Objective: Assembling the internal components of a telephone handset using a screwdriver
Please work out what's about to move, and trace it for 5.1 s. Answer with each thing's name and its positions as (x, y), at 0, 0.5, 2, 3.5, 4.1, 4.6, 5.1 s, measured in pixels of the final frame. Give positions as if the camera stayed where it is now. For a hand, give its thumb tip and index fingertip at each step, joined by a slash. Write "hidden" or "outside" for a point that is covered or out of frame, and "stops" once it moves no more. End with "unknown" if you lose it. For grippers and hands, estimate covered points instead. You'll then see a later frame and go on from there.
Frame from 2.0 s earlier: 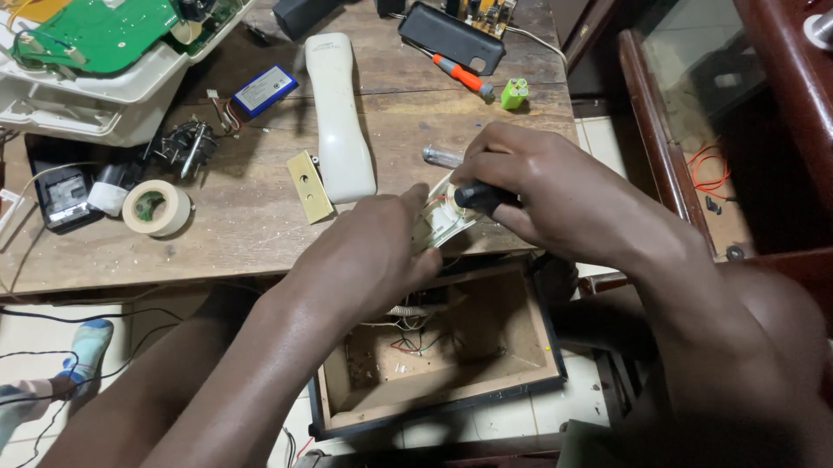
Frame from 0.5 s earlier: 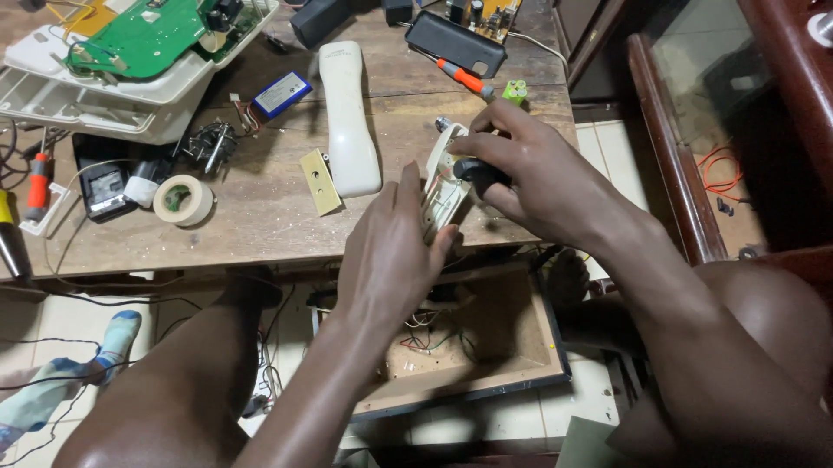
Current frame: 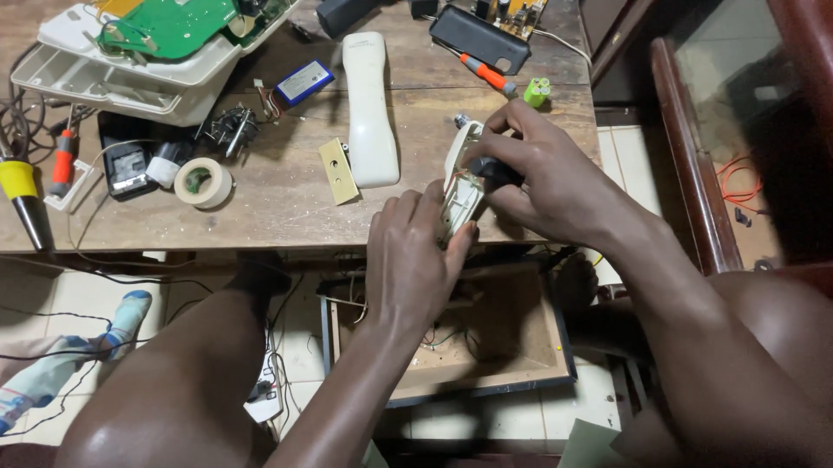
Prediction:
open white handset shell: (458, 208) (469, 207) (466, 205) (459, 206) (457, 203) (455, 206) (438, 99)
round cream earpiece speaker: hidden hidden hidden (493, 170) (503, 155) (520, 149) (597, 65)
black-handled screwdriver: (493, 170) (501, 169) (509, 174) (524, 162) (535, 152) (581, 141) (710, 76)
left hand: (466, 226)/(443, 180) (477, 224)/(457, 170) (479, 231)/(450, 172) (440, 232)/(455, 169) (432, 215)/(440, 138) (438, 190)/(427, 138) (438, 29)/(440, 54)
right hand: (503, 188)/(467, 169) (484, 183)/(478, 169) (471, 189)/(479, 186) (485, 180)/(474, 163) (491, 172)/(487, 152) (522, 178)/(518, 153) (585, 109)/(621, 40)

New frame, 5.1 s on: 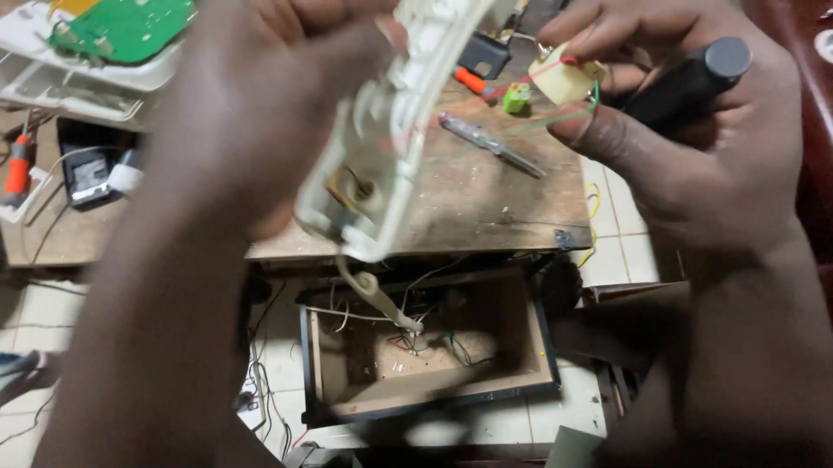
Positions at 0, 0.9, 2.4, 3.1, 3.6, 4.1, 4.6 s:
open white handset shell: (397, 110) (445, 176) (433, 188) stops
round cream earpiece speaker: (564, 75) (519, 141) (469, 142) (441, 150) (450, 154) stops
black-handled screwdriver: (677, 88) (558, 142) (532, 183) (581, 151) (544, 193) (544, 177) (569, 147)
left hand: (398, 36)/(400, 62) (433, 152)/(478, 154) (465, 145)/(460, 127) (448, 162)/(441, 108) (460, 176)/(459, 121) (461, 171)/(448, 122) (465, 175)/(453, 130)
right hand: (552, 121)/(587, 50) (504, 168)/(501, 143) (468, 171)/(492, 139) (489, 151)/(509, 122) (472, 164)/(475, 163) (472, 162)/(475, 160) (488, 142)/(479, 128)

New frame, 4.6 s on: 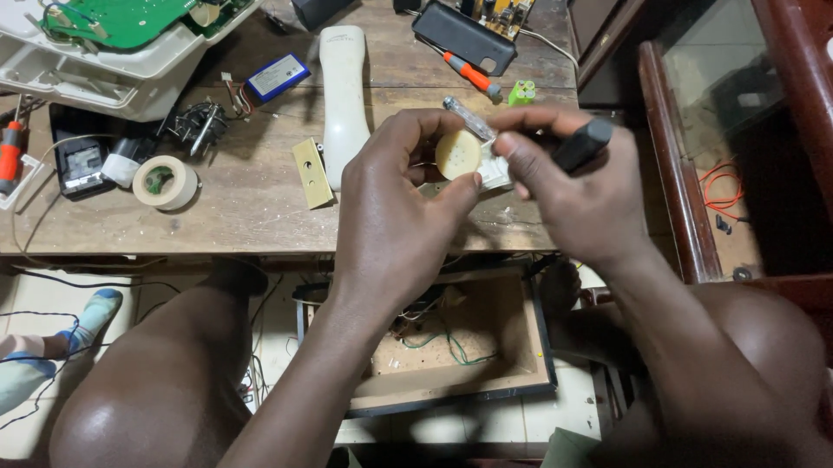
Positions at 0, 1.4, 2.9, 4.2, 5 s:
round cream earpiece speaker: (458, 153) (414, 123) (460, 164) (451, 155) (465, 155)
black-handled screwdriver: (579, 147) (595, 119) (548, 169) (538, 196) (552, 171)
left hand: (472, 173)/(460, 126) (411, 147)/(409, 86) (466, 174)/(469, 142) (469, 159)/(464, 137) (469, 183)/(459, 125)
right hand: (496, 140)/(487, 125) (561, 126)/(552, 124) (475, 173)/(485, 158) (468, 181)/(480, 184) (475, 179)/(488, 136)

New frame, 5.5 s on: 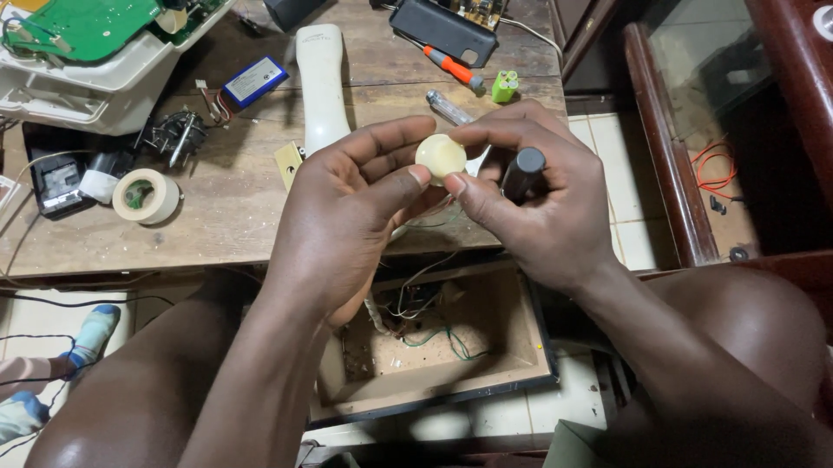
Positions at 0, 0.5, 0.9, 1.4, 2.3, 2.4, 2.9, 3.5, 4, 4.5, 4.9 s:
round cream earpiece speaker: (441, 156) (430, 152) (438, 164) (438, 162) (418, 153) (418, 154) (419, 155) (411, 150) (378, 150) (381, 144) (393, 143)
black-handled screwdriver: (523, 174) (582, 139) (548, 176) (567, 188) (521, 108) (486, 140) (501, 144) (528, 99) (509, 110) (431, 175) (414, 180)
left hand: (432, 173)/(437, 127) (412, 165)/(423, 123) (424, 173)/(438, 133) (419, 169)/(435, 131) (403, 156)/(413, 128) (406, 161)/(415, 124) (407, 160)/(419, 127) (417, 142)/(410, 118) (373, 134)/(388, 129) (360, 128)/(394, 123) (364, 138)/(396, 126)
right hand: (449, 178)/(458, 139) (619, 129)/(546, 118) (521, 194)/(507, 153) (517, 197)/(505, 155) (517, 151)/(520, 114) (475, 168)/(470, 118) (494, 173)/(504, 142) (523, 142)/(531, 128) (489, 167)/(486, 148) (425, 227)/(422, 219) (431, 223)/(428, 224)

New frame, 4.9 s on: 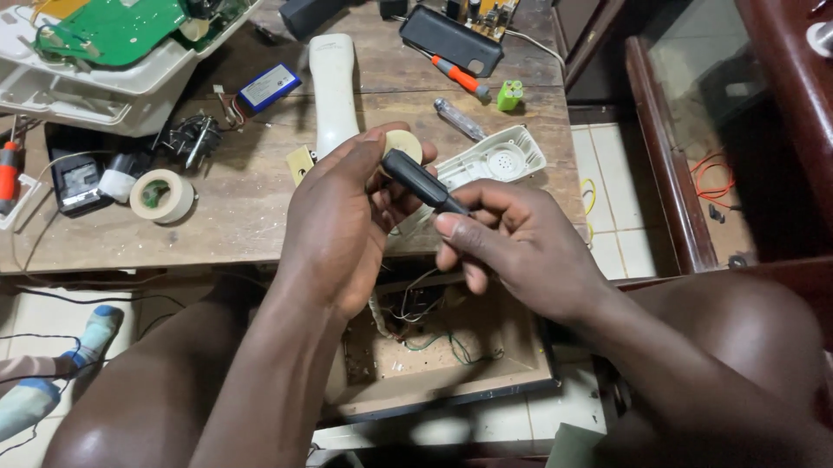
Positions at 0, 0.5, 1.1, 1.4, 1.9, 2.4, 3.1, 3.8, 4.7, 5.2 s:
open white handset shell: (456, 175) (456, 175) (456, 175) (456, 175) (456, 175) (456, 175) (456, 175) (456, 175) (456, 175) (472, 172)
round cream earpiece speaker: (402, 148) (391, 151) (402, 152) (401, 150) (402, 152) (403, 148) (401, 148) (430, 140) (507, 149) (513, 153)
black-handled screwdriver: (422, 183) (424, 164) (438, 166) (425, 185) (434, 187) (425, 185) (413, 207) (560, 108) (576, 115) (540, 136)
left hand: (375, 142)/(406, 132) (372, 139)/(402, 131) (388, 137)/(400, 128) (379, 145)/(398, 132) (385, 146)/(401, 134) (386, 141)/(397, 131) (386, 143)/(397, 128) (436, 158)/(427, 105) (489, 185)/(487, 89) (466, 199)/(475, 140)
right hand: (438, 224)/(434, 226) (442, 203)/(428, 218) (438, 215)/(424, 215) (428, 233)/(411, 232) (430, 236)/(416, 221) (427, 232)/(410, 235) (415, 267)/(408, 274) (521, 172)/(518, 152) (515, 158)/(574, 157) (523, 154)/(525, 136)

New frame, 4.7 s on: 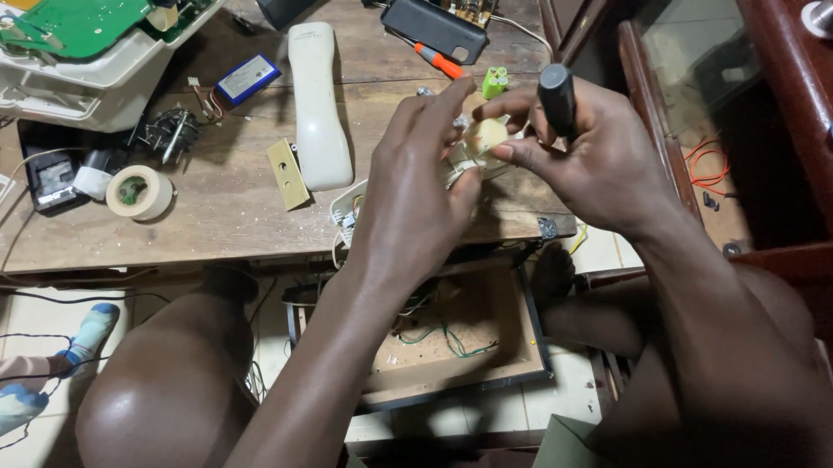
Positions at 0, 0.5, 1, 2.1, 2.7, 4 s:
open white handset shell: (449, 169) (451, 163) (455, 162) (456, 166) (454, 166) (440, 227)
round cream earpiece speaker: (488, 138) (497, 142) (495, 144) (491, 148) (490, 150) (471, 165)
black-handled screwdriver: (557, 101) (524, 124) (526, 110) (518, 111) (520, 108) (556, 94)
left hand: (471, 176)/(465, 76) (449, 191)/(456, 130) (453, 188)/(453, 161) (449, 193)/(453, 159) (454, 193)/(445, 155) (468, 216)/(435, 151)
right hand: (497, 147)/(556, 145) (507, 144)/(509, 125) (503, 152)/(499, 120) (499, 151)/(500, 128) (502, 147)/(496, 129) (482, 173)/(536, 145)

